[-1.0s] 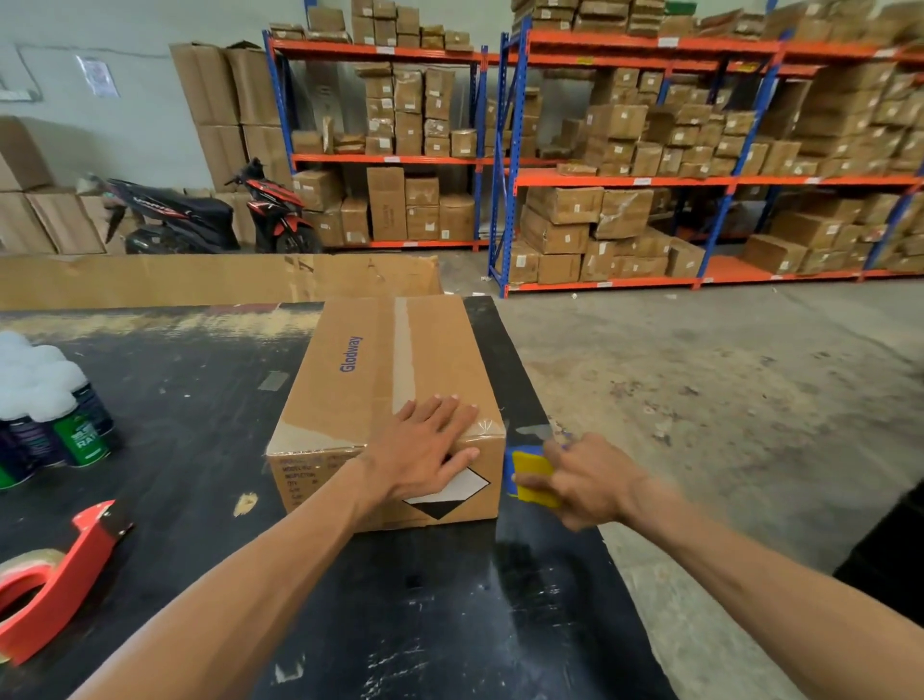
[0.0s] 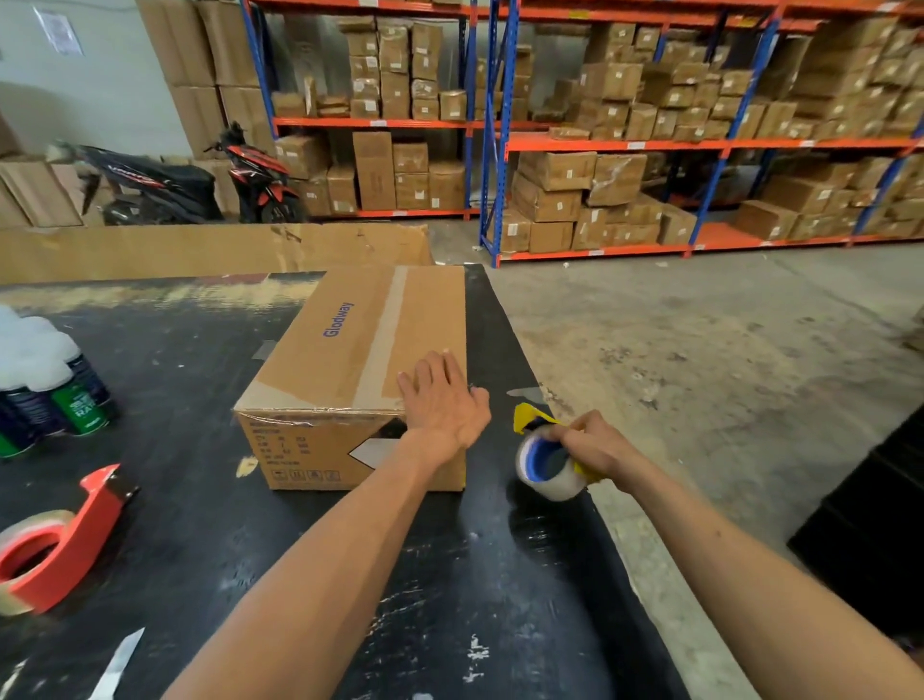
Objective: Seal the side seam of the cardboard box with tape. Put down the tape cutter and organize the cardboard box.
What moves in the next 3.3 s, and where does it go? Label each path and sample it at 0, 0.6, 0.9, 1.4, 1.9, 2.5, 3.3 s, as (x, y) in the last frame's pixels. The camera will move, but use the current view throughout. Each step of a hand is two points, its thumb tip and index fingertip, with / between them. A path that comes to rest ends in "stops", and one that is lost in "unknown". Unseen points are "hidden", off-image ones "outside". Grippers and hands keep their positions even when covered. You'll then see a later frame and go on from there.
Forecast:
brown Glodway cardboard box: (364, 372) (360, 367) (348, 365) (350, 367) (346, 379) (326, 382) (324, 395)
yellow and blue tape cutter with clear tape: (550, 458) (549, 493) stops
left hand: (478, 383)/(443, 349) (463, 392)/(437, 358) (429, 406)/(410, 366) (341, 442)/(330, 375) (283, 460)/(280, 366) (265, 451)/(260, 365) (264, 440)/(257, 364)
right hand: (542, 434)/(569, 445) (521, 415)/(540, 382) (444, 376)/(428, 349) (433, 370)/(423, 330) (445, 392)/(455, 332) (442, 401)/(480, 356) (448, 408)/(476, 361)

